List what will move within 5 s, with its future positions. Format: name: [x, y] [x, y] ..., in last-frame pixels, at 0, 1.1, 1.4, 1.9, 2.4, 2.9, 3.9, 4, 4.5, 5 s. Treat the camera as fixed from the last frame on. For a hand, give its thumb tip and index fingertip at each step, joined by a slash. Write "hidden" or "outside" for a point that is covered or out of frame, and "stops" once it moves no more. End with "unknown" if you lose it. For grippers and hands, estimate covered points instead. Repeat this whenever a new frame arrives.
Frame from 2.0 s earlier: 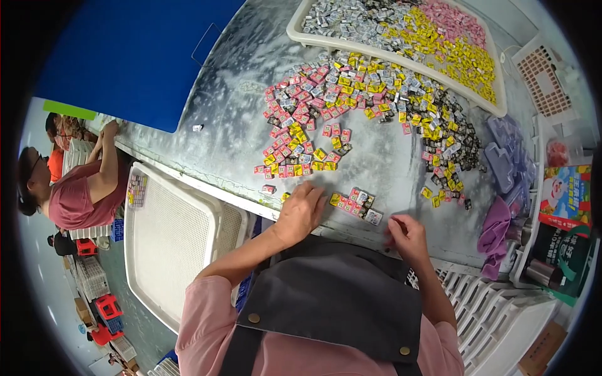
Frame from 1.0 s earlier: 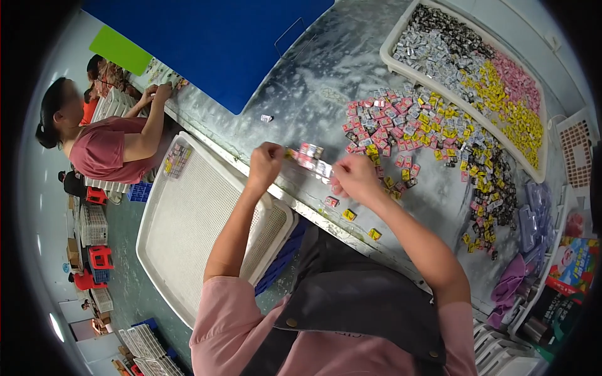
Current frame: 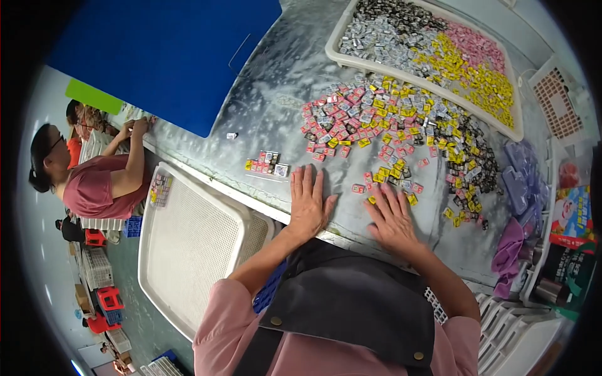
clear plastic blister tray: hidden [505, 181] [506, 181] [505, 180] [504, 181] [505, 179] [434, 184] [424, 183] [410, 193] [404, 216]
left hand: [332, 198]/[319, 173] [390, 198]/[390, 168] unknown
right hand: [370, 228]/[369, 201] [506, 201]/[511, 196] [505, 203]/[511, 199] [504, 201]/[508, 199] [506, 197]/[508, 199] [508, 195]/[509, 191] [448, 197]/[443, 205] [428, 203]/[424, 212] [413, 207]/[413, 214] [396, 221]/[412, 226]

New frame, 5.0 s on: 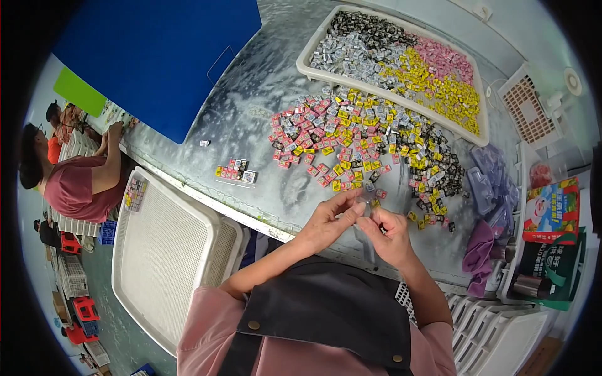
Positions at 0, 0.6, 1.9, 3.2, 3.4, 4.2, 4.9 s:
clear plastic blister tray: [367, 218] [353, 215] [364, 217] [371, 219] [369, 220] [364, 221] [349, 217]
left hand: [358, 208]/[362, 192] [340, 192]/[360, 193] [356, 234]/[367, 207] [374, 220]/[381, 204] [371, 218]/[380, 207] [367, 220]/[378, 212] [343, 198]/[344, 203]
right hand: [359, 222]/[375, 227] [351, 237]/[358, 229] [382, 206]/[368, 211] [381, 223]/[381, 225] [379, 222]/[377, 223] [377, 222]/[373, 223] [405, 225]/[408, 225]

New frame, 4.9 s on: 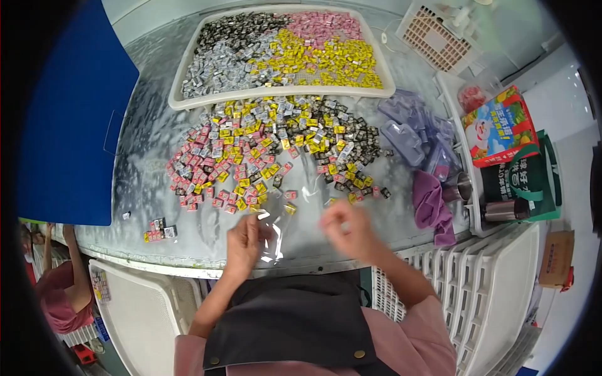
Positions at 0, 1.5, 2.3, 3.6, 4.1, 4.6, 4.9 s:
clear plastic blister tray: [271, 232] [278, 248] stops
clear plastic blister tray: [315, 199] [397, 137] stops
left hand: [255, 218]/[262, 220] [286, 239]/[288, 225] [258, 228]/[250, 213] [259, 211]/[253, 195] [254, 209]/[252, 197] [263, 212]/[258, 205] [267, 209]/[259, 204]
right hand: [325, 219]/[328, 218] [409, 144]/[417, 135] [304, 210]/[304, 191] [286, 201]/[279, 187] [282, 208]/[281, 195] [291, 202]/[279, 192] [281, 207]/[271, 194]

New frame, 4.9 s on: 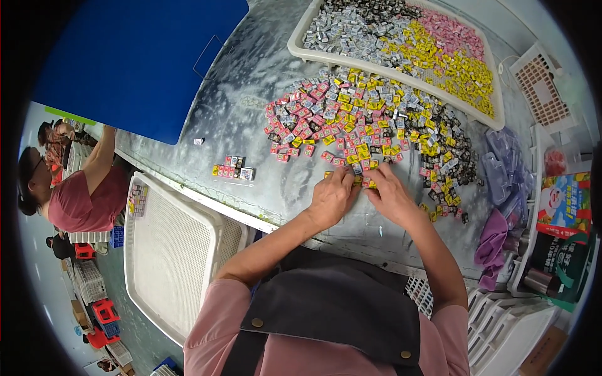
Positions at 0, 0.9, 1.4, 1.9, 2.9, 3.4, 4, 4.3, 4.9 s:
left hand: [357, 188]/[352, 180] [348, 182]/[349, 161] [349, 181]/[350, 166] [353, 182]/[364, 162] [344, 190]/[352, 169] [345, 186]/[353, 170] [348, 187]/[353, 169] [352, 186]/[360, 168] [358, 188]/[366, 175]
right hand: [371, 191]/[367, 175] [380, 169]/[381, 163] [384, 152]/[380, 147] [396, 170]/[401, 161] [403, 179]/[403, 168] [397, 196]/[398, 188] [396, 200]/[402, 189] [389, 200]/[392, 183] [385, 194]/[383, 178]

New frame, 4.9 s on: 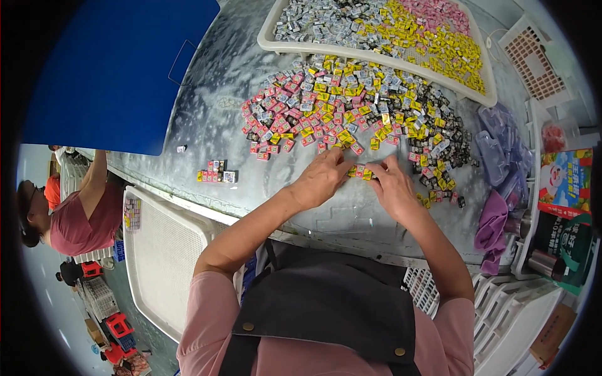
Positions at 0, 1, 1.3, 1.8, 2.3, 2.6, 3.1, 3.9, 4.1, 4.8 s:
long row of small pink, yellow and black boxes: [359, 172] [358, 173] [359, 174] [346, 224] [345, 221] [345, 220] [340, 218] [346, 207] stops
left hand: [344, 179]/[351, 165] [346, 179]/[350, 165] [346, 180]/[350, 167] [330, 231]/[335, 215] [333, 230]/[337, 215] [327, 232]/[336, 217] [313, 236]/[327, 219] [337, 161]/[342, 144] [347, 147]/[351, 131] [348, 132]/[352, 121]
right hand: [373, 183]/[370, 166] [370, 183]/[368, 168] [372, 182]/[371, 171] [360, 229]/[357, 218] [360, 228]/[356, 215] [368, 231]/[364, 219] [356, 247]/[352, 213] [360, 156]/[355, 142] [362, 156]/[363, 146] [382, 128]/[383, 125]

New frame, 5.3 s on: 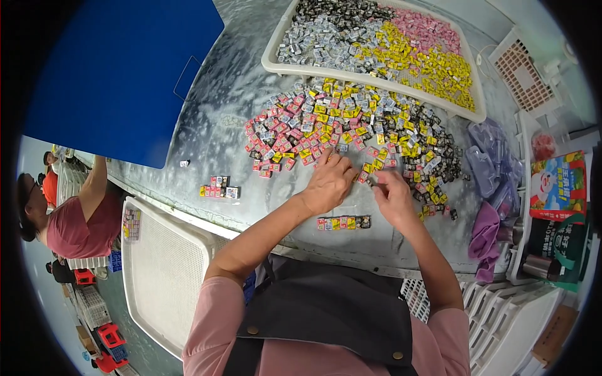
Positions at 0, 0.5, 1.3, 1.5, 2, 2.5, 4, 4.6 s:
short row of small pink and black boxes: [365, 180] [365, 178] [356, 176] [350, 195] [346, 210] stops
left hand: [348, 184]/[356, 173] [354, 182]/[358, 172] [349, 181]/[352, 173] [343, 200]/[347, 190] [337, 220]/[342, 206] [337, 217]/[341, 207] [344, 232]/[347, 213] [346, 227]/[348, 216]
right hand: [377, 186]/[377, 174] [376, 187]/[378, 173] [361, 183]/[361, 171] [353, 201]/[355, 189] [356, 216]/[349, 204] [359, 218]/[352, 208] [350, 240]/[355, 209] [360, 207]/[358, 200]

